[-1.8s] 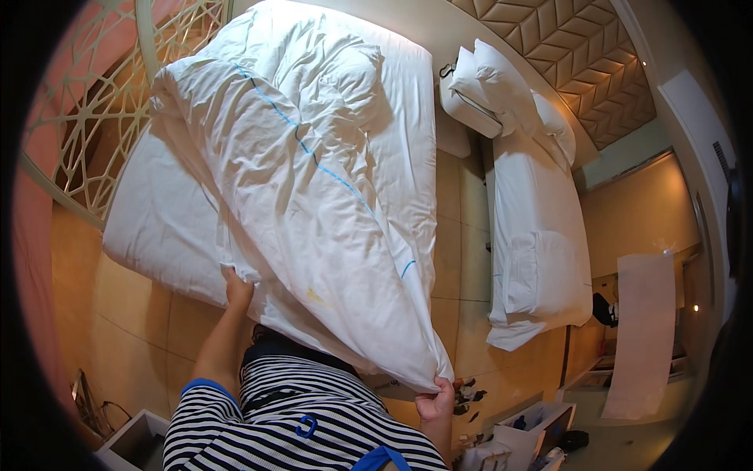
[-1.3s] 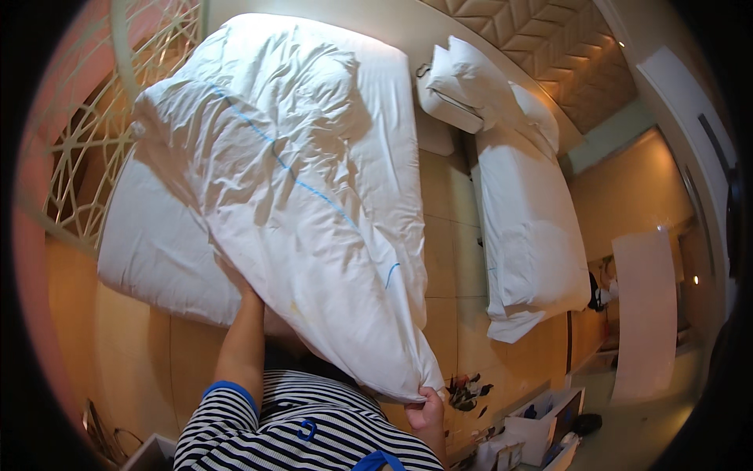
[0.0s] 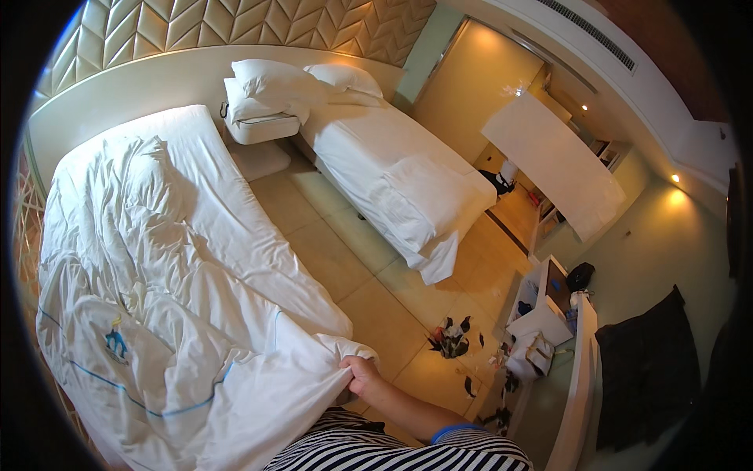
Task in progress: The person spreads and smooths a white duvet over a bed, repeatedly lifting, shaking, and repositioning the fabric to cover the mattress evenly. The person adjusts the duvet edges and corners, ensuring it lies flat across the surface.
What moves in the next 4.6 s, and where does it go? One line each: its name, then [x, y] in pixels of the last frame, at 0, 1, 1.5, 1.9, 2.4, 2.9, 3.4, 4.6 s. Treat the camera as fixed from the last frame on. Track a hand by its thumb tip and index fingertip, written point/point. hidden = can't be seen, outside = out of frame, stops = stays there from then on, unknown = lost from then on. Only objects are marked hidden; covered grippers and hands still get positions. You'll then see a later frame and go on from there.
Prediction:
white duvet with blue stripe: [153, 330] [172, 332] [146, 311] [148, 298] [192, 321] [173, 321] [147, 328] [115, 311]
left hand: [162, 412]/[152, 406] [186, 467]/[184, 462] [153, 418]/[150, 413] unknown
right hand: [341, 363]/[338, 353] [375, 356]/[367, 356] [360, 280]/[353, 279] [441, 182]/[426, 168] [405, 308]/[404, 303] [286, 419]/[267, 405] [301, 387]/[289, 383] [190, 407]/[173, 387]

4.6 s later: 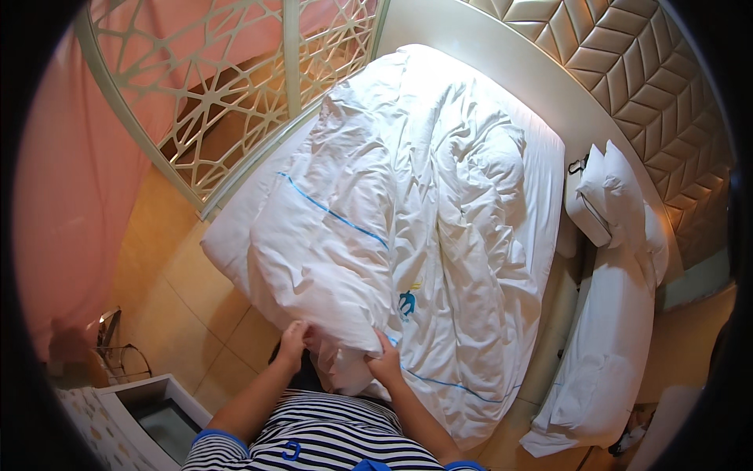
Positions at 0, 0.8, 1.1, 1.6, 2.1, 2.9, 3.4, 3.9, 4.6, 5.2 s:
white duvet with blue stripe: [400, 230] [347, 205] [351, 212] [334, 232] [267, 192] [287, 168] [330, 170] [359, 163] [343, 157] [370, 154]
left hand: [305, 322]/[314, 326] [278, 281]/[272, 261] [254, 282]/[248, 273] [238, 290]/[250, 276] [131, 220]/[147, 204] [164, 283]/[180, 280] [247, 186]/[251, 199] [251, 204]/[251, 206] [233, 179]/[244, 182] [230, 187]/[246, 191]
right hand: [365, 354]/[372, 329] [283, 326]/[307, 297] [313, 304]/[315, 293] [306, 323]/[311, 309] [192, 296]/[195, 277] [194, 274]/[203, 272] [199, 271]/[203, 265] [209, 279]/[218, 272] [150, 274]/[155, 281] [258, 177]/[263, 182]

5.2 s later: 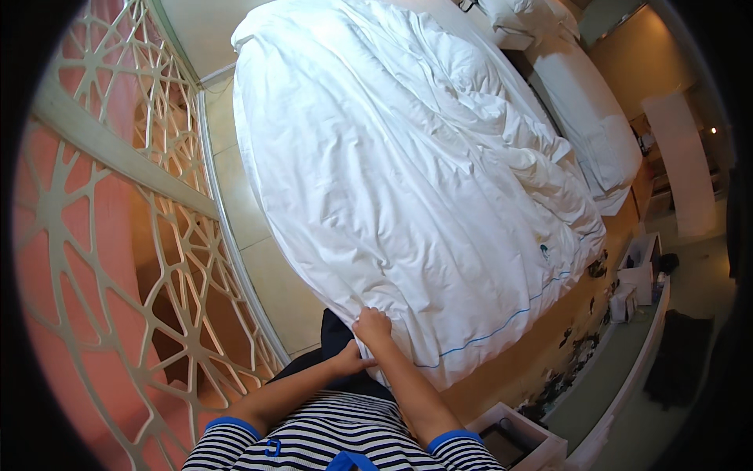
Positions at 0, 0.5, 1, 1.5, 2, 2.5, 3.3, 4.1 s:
white duvet with blue stripe: [412, 177] [400, 167] [392, 166] [380, 151] [378, 136] [362, 112] [341, 71] [334, 44]
left hand: [379, 362]/[381, 341] [333, 267]/[348, 272] [328, 272]/[339, 271] [337, 277]/[347, 267] [253, 176]/[278, 182] [258, 153]/[261, 151] [249, 125]/[267, 134] [240, 67]/[241, 63]
right hand: [358, 320]/[366, 314] [369, 330]/[368, 323] [382, 278]/[383, 279] [345, 274]/[358, 267] [339, 300]/[336, 295] [363, 311]/[363, 300] [287, 160]/[290, 154] [304, 145]/[313, 138]

